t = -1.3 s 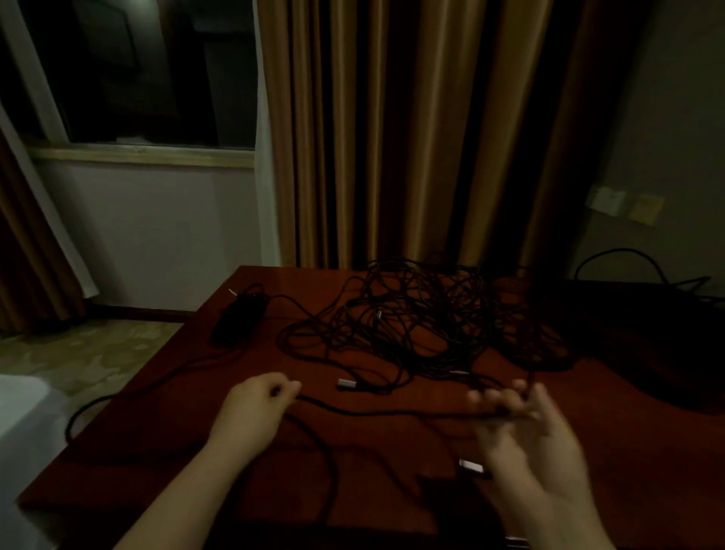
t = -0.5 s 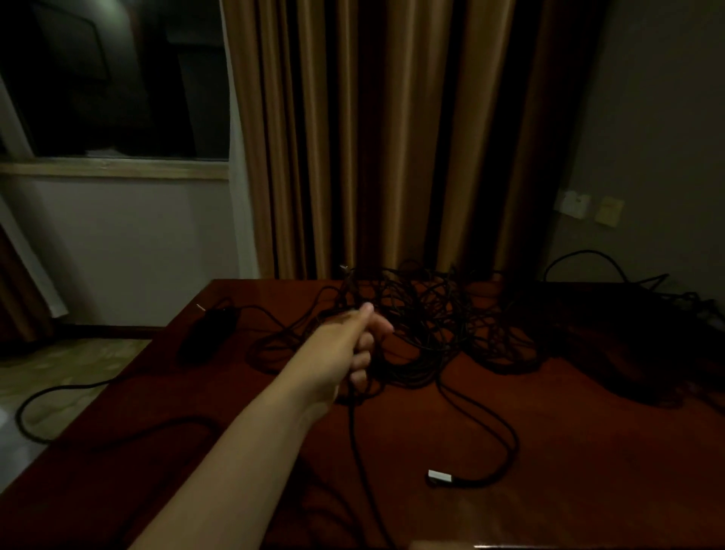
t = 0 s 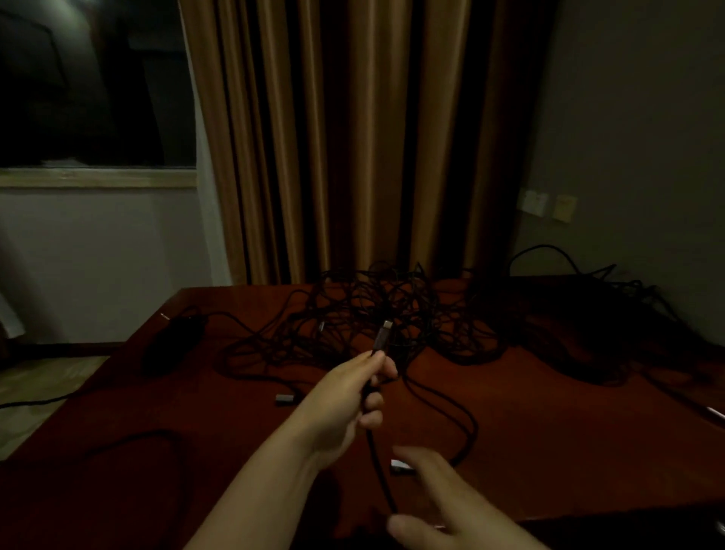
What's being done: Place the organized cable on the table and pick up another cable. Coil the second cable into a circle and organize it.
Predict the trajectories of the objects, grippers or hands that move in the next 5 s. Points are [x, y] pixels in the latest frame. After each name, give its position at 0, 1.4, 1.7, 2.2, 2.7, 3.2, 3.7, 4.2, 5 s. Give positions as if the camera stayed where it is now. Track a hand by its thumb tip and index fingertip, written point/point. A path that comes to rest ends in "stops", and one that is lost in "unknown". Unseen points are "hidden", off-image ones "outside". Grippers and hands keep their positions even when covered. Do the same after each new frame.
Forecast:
long black USB cable with gray connectors: [372, 437] hidden outside outside hidden outside hidden outside outside

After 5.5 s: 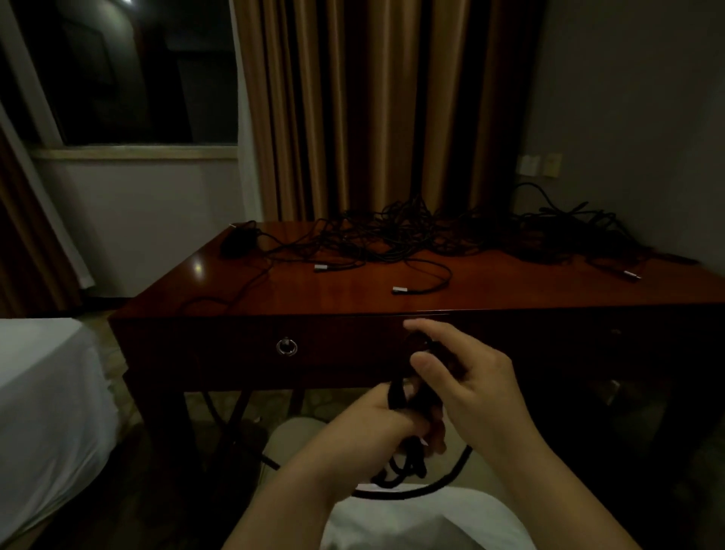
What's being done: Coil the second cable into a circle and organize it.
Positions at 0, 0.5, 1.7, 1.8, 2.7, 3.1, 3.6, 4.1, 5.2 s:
long black USB cable with gray connectors: [412, 437] [425, 427] [382, 384] [374, 372] [375, 336] [394, 371] [385, 372] [378, 364] [418, 390]
left hand: [432, 415]/[449, 418] [451, 431]/[465, 426] [400, 347]/[413, 366] [387, 339]/[402, 355] [391, 330]/[365, 324] [396, 386]/[402, 390] [403, 360]/[433, 345] [389, 329]/[406, 332] [451, 402]/[440, 408]
right hand: [409, 343]/[403, 318] [416, 315]/[444, 372] [397, 375]/[398, 415] [397, 369]/[405, 412] [401, 374]/[406, 387] [469, 346]/[449, 344] [410, 357]/[405, 410] [412, 379]/[416, 410] [435, 332]/[442, 364]

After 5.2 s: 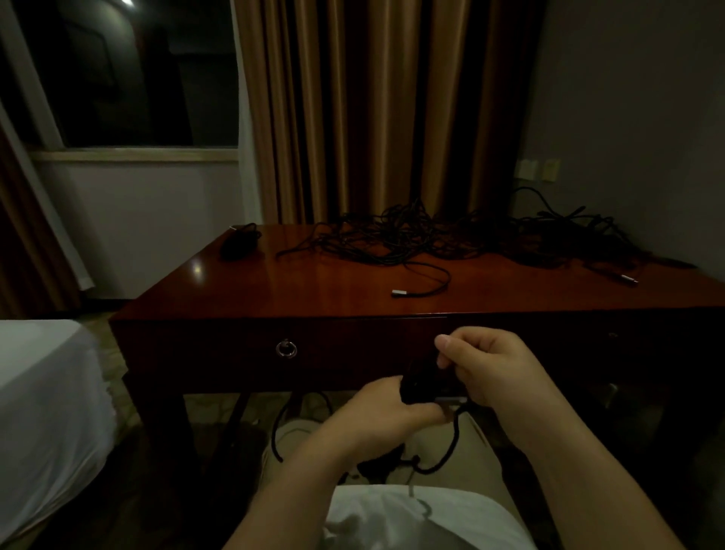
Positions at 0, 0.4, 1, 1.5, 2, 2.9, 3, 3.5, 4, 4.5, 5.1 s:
long black USB cable with gray connectors: [417, 391] [370, 388] [349, 362] [322, 324] [409, 389] [385, 389] [376, 384] [323, 341] [360, 354] [370, 403] [355, 389]
left hand: [449, 403]/[439, 409] [394, 382]/[423, 356] [365, 326]/[377, 334] [330, 323]/[329, 322] [455, 402]/[443, 388] [395, 380]/[416, 358] [390, 371]/[412, 351] [332, 298]/[343, 315] [367, 358]/[368, 370] [391, 347]/[392, 385] [379, 384]/[387, 372]
right hand: [434, 334]/[441, 365] [419, 361]/[419, 396] [397, 382]/[400, 413] [386, 406]/[393, 437] [424, 342]/[423, 377] [424, 346]/[424, 382] [422, 345]/[430, 388] [396, 379]/[397, 416] [393, 361]/[394, 384] [387, 393]/[396, 422] [440, 342]/[432, 366]

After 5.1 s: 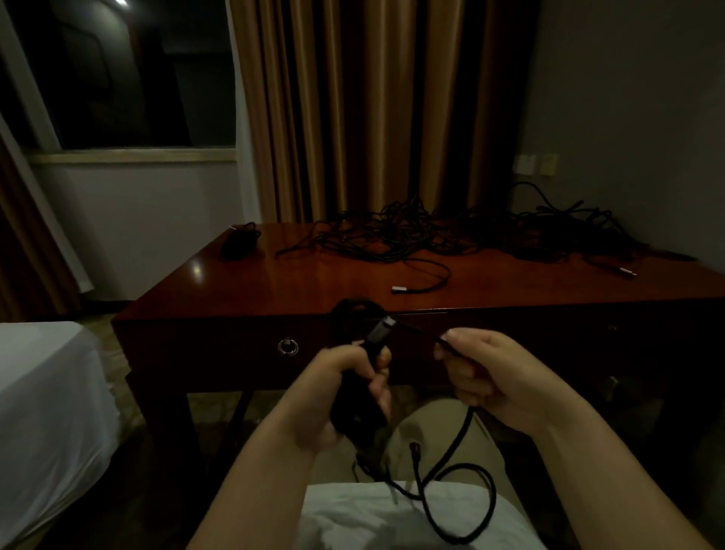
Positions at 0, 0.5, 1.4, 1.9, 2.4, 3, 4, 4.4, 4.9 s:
long black USB cable with gray connectors: [357, 383] [373, 385] [350, 326] [389, 410] [413, 421] [426, 400] [364, 388] [343, 331] [398, 405]
left hand: [381, 378]/[388, 367] [393, 364]/[413, 363] [356, 335]/[355, 344] [445, 369]/[444, 382] [438, 435]/[444, 436] [440, 433]/[454, 426] [374, 375]/[383, 370] [342, 346]/[350, 351] [413, 350]/[426, 387]
right hand: [441, 335]/[433, 360] [397, 362]/[399, 404] [367, 389]/[384, 407] [415, 349]/[435, 360] [393, 342]/[395, 366] [401, 310]/[413, 354] [402, 388]/[402, 420] [374, 404]/[388, 422] [410, 343]/[413, 366]

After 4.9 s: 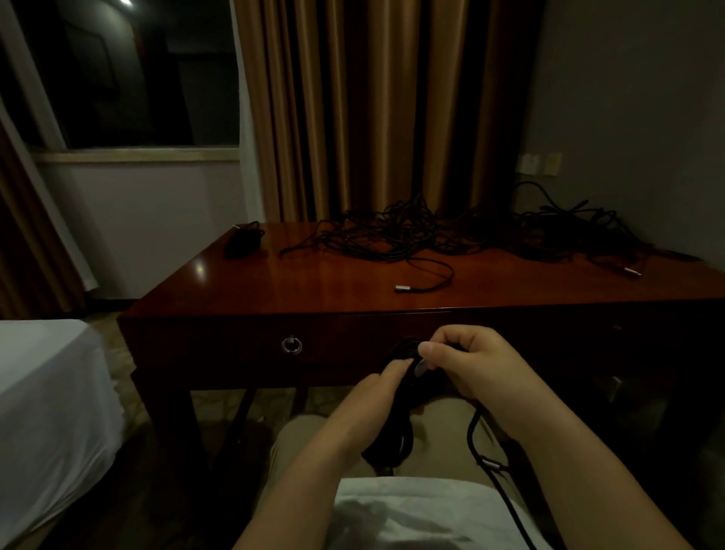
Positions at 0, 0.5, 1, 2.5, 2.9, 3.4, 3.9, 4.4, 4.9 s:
long black USB cable with gray connectors: [402, 403] [386, 392] [374, 388] [423, 402] [392, 376] [372, 360] [376, 369] [431, 393] [425, 380]
left hand: [417, 348]/[430, 385] [408, 394]/[409, 383] [395, 385]/[417, 360] [464, 420]/[452, 422] [419, 379]/[434, 361] [390, 361]/[404, 350] [385, 385]/[392, 373] [454, 426]/[450, 403] [432, 418]/[425, 413]
right hand: [414, 341]/[417, 364] [447, 330]/[438, 364] [398, 356]/[398, 405] [431, 331]/[434, 356] [423, 354]/[410, 394] [412, 381]/[405, 407] [414, 361]/[414, 307] [425, 313]/[425, 337] [436, 303]/[415, 327]

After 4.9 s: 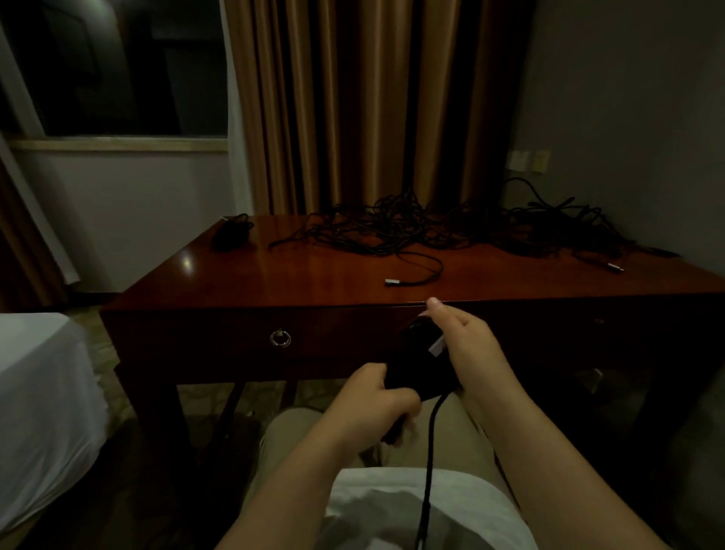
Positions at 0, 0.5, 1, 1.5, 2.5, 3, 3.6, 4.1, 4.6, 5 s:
long black USB cable with gray connectors: [413, 372] [400, 391] [355, 331] [402, 434] [361, 373] [402, 401] [398, 363] [381, 344] [367, 345] [374, 342]
left hand: [419, 409]/[413, 404] [384, 397]/[391, 388] [349, 347]/[345, 355] [379, 420]/[377, 418] [357, 393]/[349, 364] [391, 433]/[423, 403] [422, 372]/[407, 341] [391, 333]/[381, 301] [362, 317]/[372, 312] [366, 317]/[370, 309]
right hand: [424, 295]/[404, 320] [440, 279]/[441, 310] [388, 372]/[404, 405] [389, 396]/[408, 396] [380, 402]/[393, 413] [409, 367]/[396, 359] [401, 345]/[387, 339] [408, 345]/[406, 337] [411, 352]/[383, 338] [391, 321]/[391, 338]

